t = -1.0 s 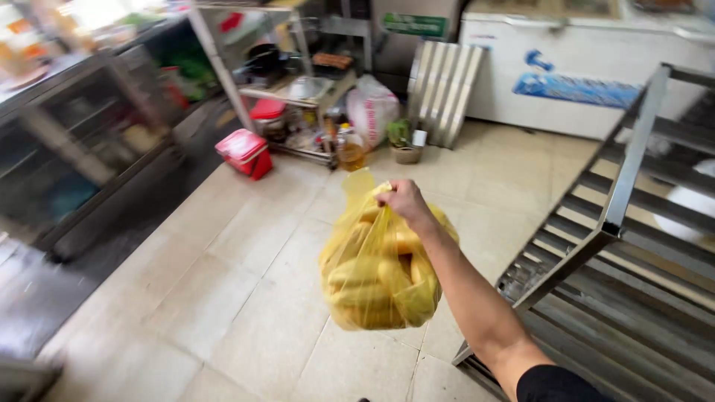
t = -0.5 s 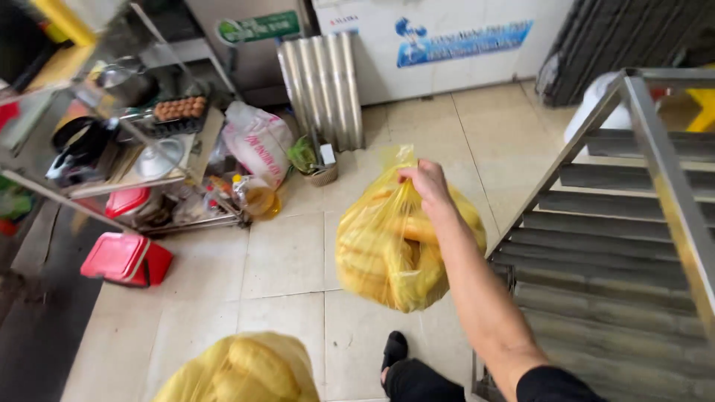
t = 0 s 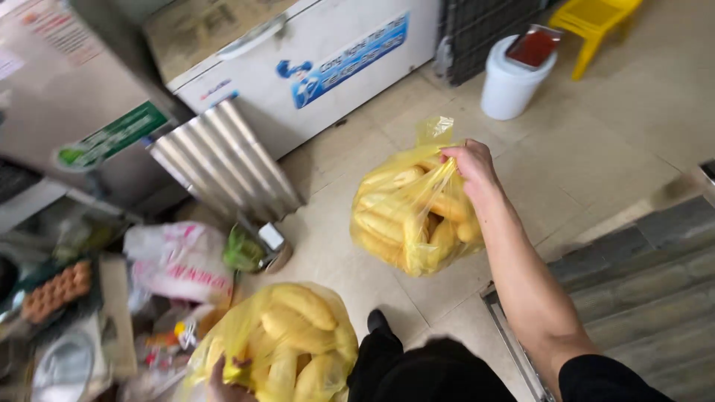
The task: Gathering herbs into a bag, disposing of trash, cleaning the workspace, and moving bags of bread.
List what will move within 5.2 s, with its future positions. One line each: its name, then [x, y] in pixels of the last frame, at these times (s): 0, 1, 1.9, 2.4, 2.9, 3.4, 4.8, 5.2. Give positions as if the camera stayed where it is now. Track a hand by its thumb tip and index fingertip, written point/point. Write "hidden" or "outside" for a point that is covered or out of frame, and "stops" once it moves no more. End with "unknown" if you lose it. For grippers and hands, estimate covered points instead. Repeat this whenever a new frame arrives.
yellow plastic bag of bread rolls: [416, 212] [607, 144] [575, 155] [547, 130] [547, 130] hidden hidden hidden
yellow plastic bag of bread rolls: hidden [483, 101] [498, 120] [481, 110] hidden hidden hidden hidden
right hand: [444, 151]/[450, 152] [636, 130]/[643, 133] [579, 173]/[589, 178] [598, 161]/[602, 166] outside [607, 179]/[656, 213] unknown

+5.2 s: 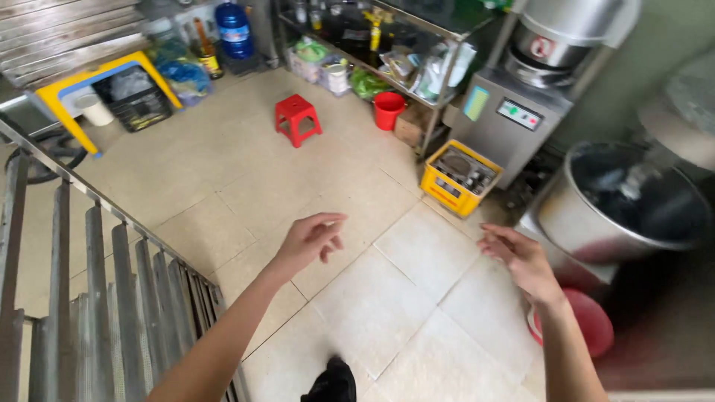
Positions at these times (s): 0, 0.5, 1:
left hand: [339, 227]/[346, 218] [249, 160]/[260, 160] [287, 72]/[293, 77]
right hand: [493, 239]/[484, 228] [393, 112]/[385, 107] [366, 34]/[358, 33]

